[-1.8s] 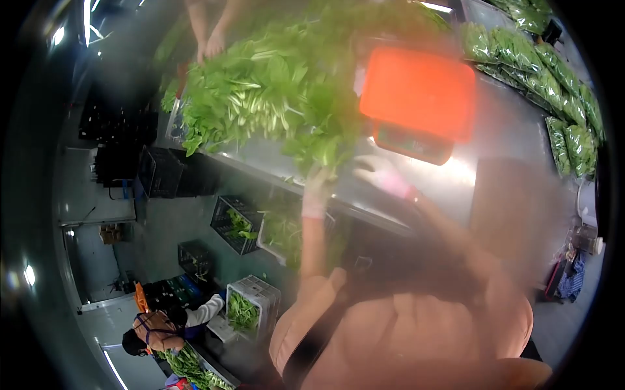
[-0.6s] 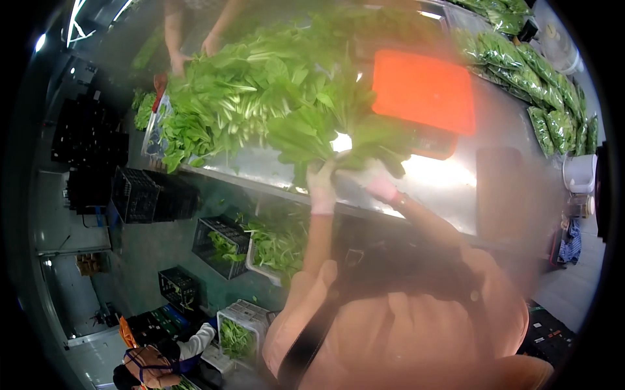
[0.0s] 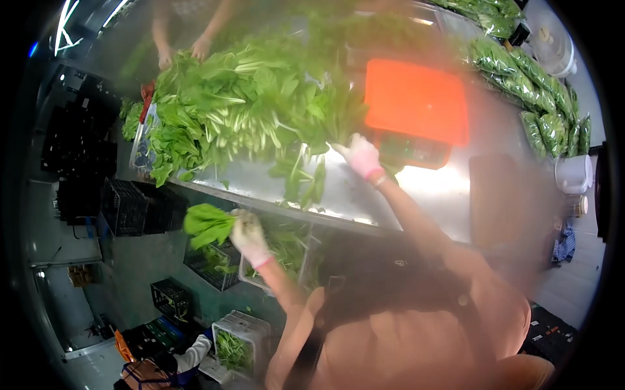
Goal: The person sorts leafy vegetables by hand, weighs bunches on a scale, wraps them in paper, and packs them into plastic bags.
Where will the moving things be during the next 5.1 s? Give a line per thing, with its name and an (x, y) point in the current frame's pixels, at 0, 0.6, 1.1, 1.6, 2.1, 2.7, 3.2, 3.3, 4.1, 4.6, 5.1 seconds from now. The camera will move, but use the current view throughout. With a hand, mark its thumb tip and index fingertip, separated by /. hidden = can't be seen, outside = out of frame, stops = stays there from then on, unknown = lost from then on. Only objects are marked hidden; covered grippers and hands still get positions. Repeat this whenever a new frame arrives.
bunch of leafy greens: (210, 224) (265, 169) (262, 153) (263, 158) (218, 167) (215, 171) (206, 188) (206, 194) (206, 213) (198, 212) (184, 234)
left hand: (240, 215)/(238, 210) (289, 174)/(294, 178) (292, 165)/(299, 163) (276, 165)/(289, 161) (239, 186)/(238, 172) (233, 179)/(238, 160) (229, 185)/(239, 169) (228, 191)/(239, 176) (224, 219)/(224, 208) (229, 215)/(226, 208) (207, 231)/(205, 225)
right hand: (330, 150)/(349, 145) (345, 137)/(353, 136) (341, 131)/(350, 131) (290, 183)/(288, 178) (279, 196)/(284, 190) (276, 173)/(275, 167) (244, 192)/(255, 193) (244, 199)/(253, 198) (290, 183)/(286, 177) (290, 165)/(288, 159) (309, 176)/(317, 172)

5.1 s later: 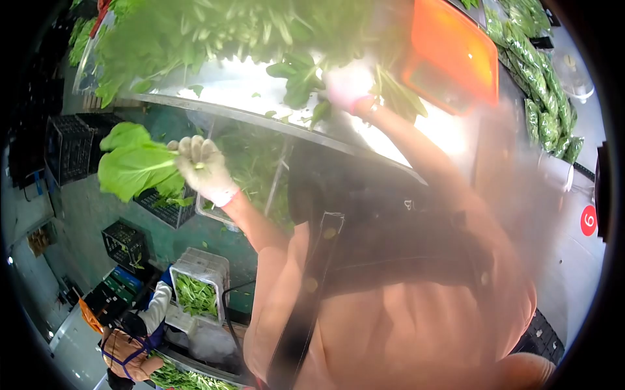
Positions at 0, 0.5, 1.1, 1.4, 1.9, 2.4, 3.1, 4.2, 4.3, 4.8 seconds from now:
bunch of leafy greens: (142, 166) (208, 107) (226, 98) (181, 133) (161, 168) (282, 69) (256, 64) (320, 87) (322, 88) (325, 70)
left hand: (177, 157)/(173, 148) (252, 108)/(255, 100) (263, 104)/(271, 99) (217, 122)/(219, 117) (185, 156)/(181, 142) (310, 87)/(317, 90) (295, 97)/(293, 83) (347, 103)/(351, 101) (342, 99)/(347, 94) (347, 85)/(350, 84)
right hand: (320, 88)/(329, 84) (304, 66)/(299, 73) (275, 105)/(277, 108) (261, 105)/(261, 110) (313, 85)/(307, 80) (326, 90)/(334, 88) (401, 61)/(391, 57) (368, 97)/(357, 103) (367, 99)/(351, 94) (384, 86)/(373, 86)

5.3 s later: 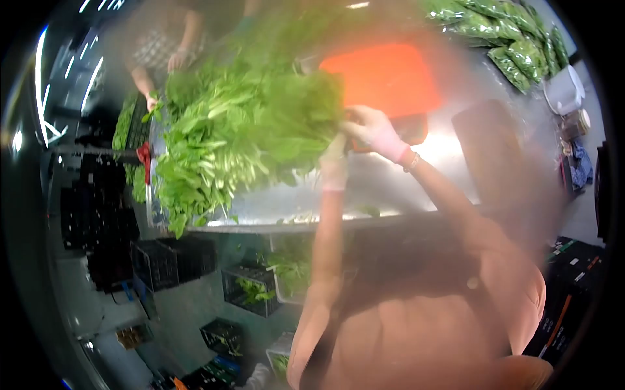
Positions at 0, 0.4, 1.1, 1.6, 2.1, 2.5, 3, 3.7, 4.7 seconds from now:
bunch of leafy greens: (301, 125) (374, 71) (371, 75) (380, 73) (375, 79) stops
bunch of leafy greens: hidden hidden hidden hidden hidden hidden (280, 179) (261, 194) (256, 198)
left hand: (341, 134)/(342, 129) (387, 84)/(392, 84) (374, 95)/(376, 105) (376, 111)/(366, 98) (283, 229)/(272, 226) (314, 192)/(311, 192) (301, 188)/(302, 180) (279, 191)/(284, 185) (280, 191)/(285, 183)
right hand: (346, 125)/(346, 110) (406, 84)/(409, 83) (388, 86)/(395, 86) (359, 96)/(364, 91) (339, 165)/(344, 150) (341, 155)/(343, 142) (307, 183)/(307, 172) (300, 132)/(305, 132) (310, 157)/(313, 157)

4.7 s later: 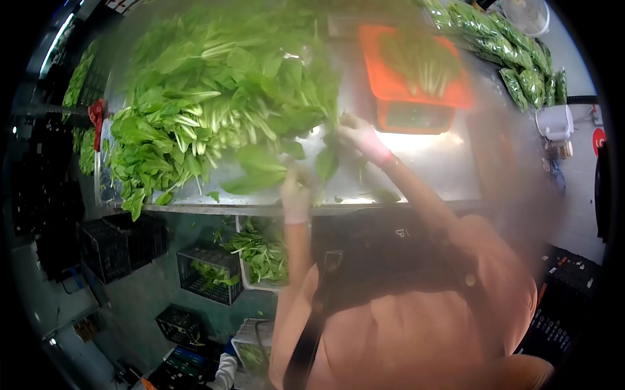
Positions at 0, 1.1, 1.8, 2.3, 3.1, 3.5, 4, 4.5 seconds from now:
bunch of leafy greens: (258, 171) (273, 153) (265, 158) (266, 161) (269, 148) (262, 152) (245, 164) (253, 160)
left hand: (296, 164)/(297, 154) (304, 157)/(312, 149) (294, 162)/(297, 153) (315, 153)/(314, 147) (304, 160)/(306, 152) (297, 158)/(303, 150) (276, 168)/(275, 158) (294, 158)/(292, 150)
right hand: (338, 127)/(336, 128) (327, 144)/(325, 138) (337, 106)/(342, 107) (328, 140)/(334, 134) (315, 156)/(314, 153) (307, 158)/(307, 145) (332, 102)/(337, 93) (346, 113)/(342, 116)

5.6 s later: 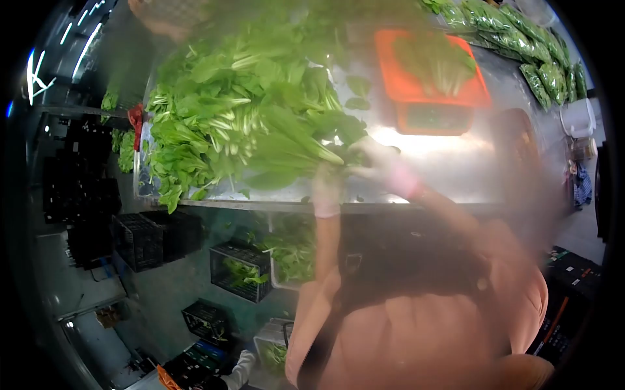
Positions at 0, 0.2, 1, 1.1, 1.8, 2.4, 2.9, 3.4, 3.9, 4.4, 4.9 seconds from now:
bunch of leafy greens: (435, 63) (435, 63) (435, 63) (435, 63) (435, 63) (435, 70) (419, 54) (450, 59) (455, 58) stops
bunch of leafy greens: (291, 152) (299, 141) (409, 44) (416, 48) (418, 49) (418, 61) (414, 50) (437, 61) stops
handful of loose green leaves: hidden hidden hidden hidden hidden hidden hidden (372, 140) (356, 142) hidden hidden
left hand: (334, 165)/(333, 150) (333, 165)/(338, 151) (418, 73)/(425, 69) (428, 76)/(432, 74) (424, 82)/(417, 89) (399, 80)/(390, 74) (438, 62)/(419, 59) (438, 79)/(408, 70) (361, 156)/(338, 144) (271, 258)/(248, 261) (295, 168)/(293, 163)
right hand: (353, 167)/(355, 154) (345, 164)/(346, 152) (443, 65)/(448, 55) (433, 62)/(439, 56) (416, 65)/(421, 61) (462, 73)/(465, 81) (439, 69)/(439, 70) (471, 80)/(476, 87) (376, 161)/(374, 151) (316, 120)/(311, 115) (326, 119)/(323, 117)

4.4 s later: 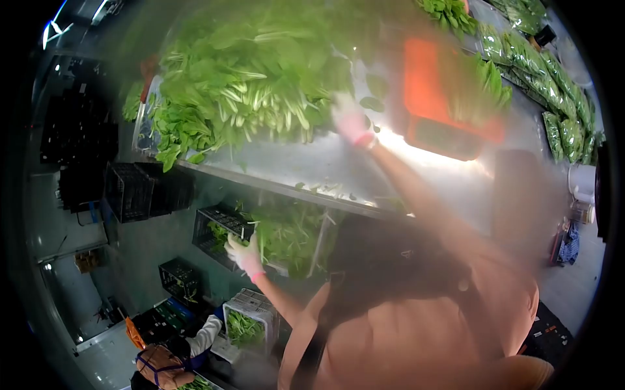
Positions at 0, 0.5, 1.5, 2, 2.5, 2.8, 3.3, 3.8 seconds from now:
bunch of leafy greens: hidden (306, 98) (289, 146) (255, 153) (255, 152) (261, 156) (282, 134) (282, 150)
left hand: (255, 234)/(232, 232) (296, 155)/(295, 148) (303, 151)/(306, 145) (279, 149)/(280, 142) (282, 144)/(289, 138) (289, 147)/(293, 142) (312, 144)/(318, 141) (298, 155)/(292, 142)
right hand: (327, 111)/(324, 104) (337, 113)/(335, 110) (323, 167)/(329, 168) (345, 103)/(356, 99) (303, 101)/(309, 100) (334, 111)/(338, 118) (323, 152)/(323, 137) (335, 133)/(335, 128)

